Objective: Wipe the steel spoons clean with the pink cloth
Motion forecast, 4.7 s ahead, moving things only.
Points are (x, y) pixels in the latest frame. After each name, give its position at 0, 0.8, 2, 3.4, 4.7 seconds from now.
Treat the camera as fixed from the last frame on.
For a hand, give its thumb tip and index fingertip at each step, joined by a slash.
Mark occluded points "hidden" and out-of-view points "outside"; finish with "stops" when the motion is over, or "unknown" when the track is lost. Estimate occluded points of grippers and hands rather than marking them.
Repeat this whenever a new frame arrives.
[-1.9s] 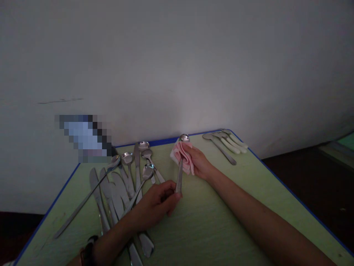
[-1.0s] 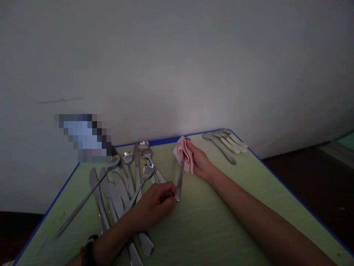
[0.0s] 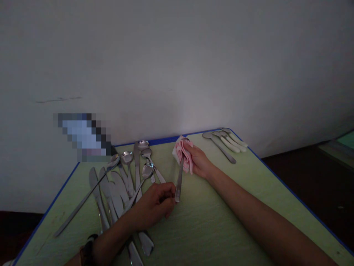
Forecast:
left hand: (175, 201)/(174, 205) (174, 202)/(174, 205) (179, 203)/(175, 207) (178, 199)/(183, 200) (181, 202)/(178, 205)

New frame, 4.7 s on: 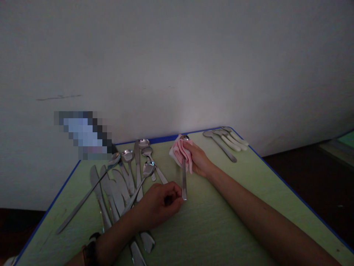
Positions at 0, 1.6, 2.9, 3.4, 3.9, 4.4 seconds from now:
steel spoon with round bowl: (184, 166) (180, 167) (179, 167) (178, 167) (180, 167) (178, 162)
left hand: (182, 200)/(179, 203) (177, 194)/(171, 210) (178, 195)/(170, 213) (178, 190)/(170, 213) (177, 195)/(165, 219) (176, 181)/(172, 200)

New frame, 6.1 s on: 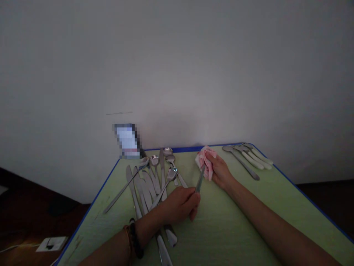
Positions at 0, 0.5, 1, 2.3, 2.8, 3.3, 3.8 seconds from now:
left hand: (199, 194)/(193, 213) (199, 193)/(195, 210) (196, 196)/(190, 217) (196, 194)/(192, 205) (198, 187)/(194, 211) (198, 186)/(197, 201) (199, 186)/(195, 199)
right hand: (204, 152)/(204, 151) (201, 153)/(201, 155) (204, 152)/(203, 154) (206, 155)/(206, 153) (206, 153)/(206, 155) (207, 151)/(207, 153) (203, 156)/(200, 160)

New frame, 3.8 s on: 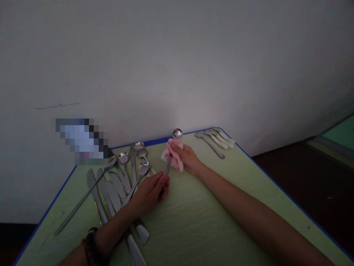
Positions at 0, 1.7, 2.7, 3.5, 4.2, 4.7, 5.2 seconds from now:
steel spoon with round bowl: (170, 159) (173, 159) (169, 155) (167, 153) (166, 150) stops
pink cloth: (173, 154) (176, 152) (171, 158) (170, 160) (169, 162) stops
right hand: (171, 143)/(169, 148) (173, 141)/(172, 146) (167, 153)/(167, 153) (163, 162)/(165, 156) (162, 167)/(163, 158) (160, 168)/(161, 159) (162, 157)/(162, 164)

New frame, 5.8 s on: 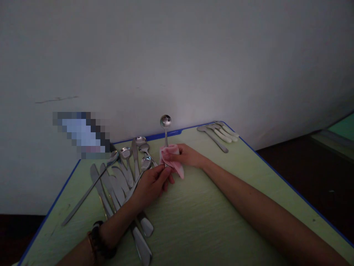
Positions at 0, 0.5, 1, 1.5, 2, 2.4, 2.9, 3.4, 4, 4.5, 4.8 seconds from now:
steel spoon with round bowl: (166, 144) (172, 151) (170, 150) (171, 154) (170, 155) (174, 158) (173, 161) (169, 162) (168, 166) stops
pink cloth: (171, 159) (173, 153) (173, 156) (171, 152) (173, 145) (175, 143) (177, 143) (176, 146) stops
left hand: (171, 167)/(171, 181) (174, 172)/(171, 185) (172, 170)/(172, 183) (174, 177)/(173, 188) (171, 170)/(170, 180) (173, 174)/(171, 186) (172, 171)/(176, 173) (168, 165)/(172, 163) (170, 167)/(174, 166) stops
right hand: (165, 157)/(165, 160) (169, 145)/(169, 151) (167, 150)/(167, 156) (169, 142)/(168, 149) (175, 133)/(171, 139) (178, 132)/(175, 134) (175, 138)/(175, 134) (172, 144)/(173, 137) (170, 144)/(171, 141) stops

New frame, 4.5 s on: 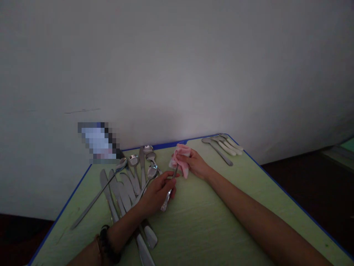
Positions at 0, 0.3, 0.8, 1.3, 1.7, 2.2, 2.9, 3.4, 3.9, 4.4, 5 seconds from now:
pink cloth: (181, 160) (181, 159) (179, 160) (179, 161) (178, 160) (182, 158) (181, 161) (182, 167) (181, 171) (179, 167) (180, 162)
left hand: (177, 178)/(180, 177) (177, 178)/(180, 177) (175, 178)/(180, 179) (176, 178)/(178, 181) (177, 180)/(179, 179) (174, 176)/(179, 175) (176, 176)/(181, 181) (175, 175)/(179, 184) (173, 174)/(177, 182) (175, 176)/(176, 188) (179, 181)/(178, 189)
right hand: (177, 156)/(177, 153) (177, 156)/(177, 153) (174, 157)/(174, 147) (175, 157)/(173, 148) (174, 155)/(173, 150) (185, 141)/(178, 145) (186, 149)/(178, 145) (184, 146)/(177, 145) (185, 162)/(176, 144) (177, 159)/(175, 147) (182, 147)/(181, 144)

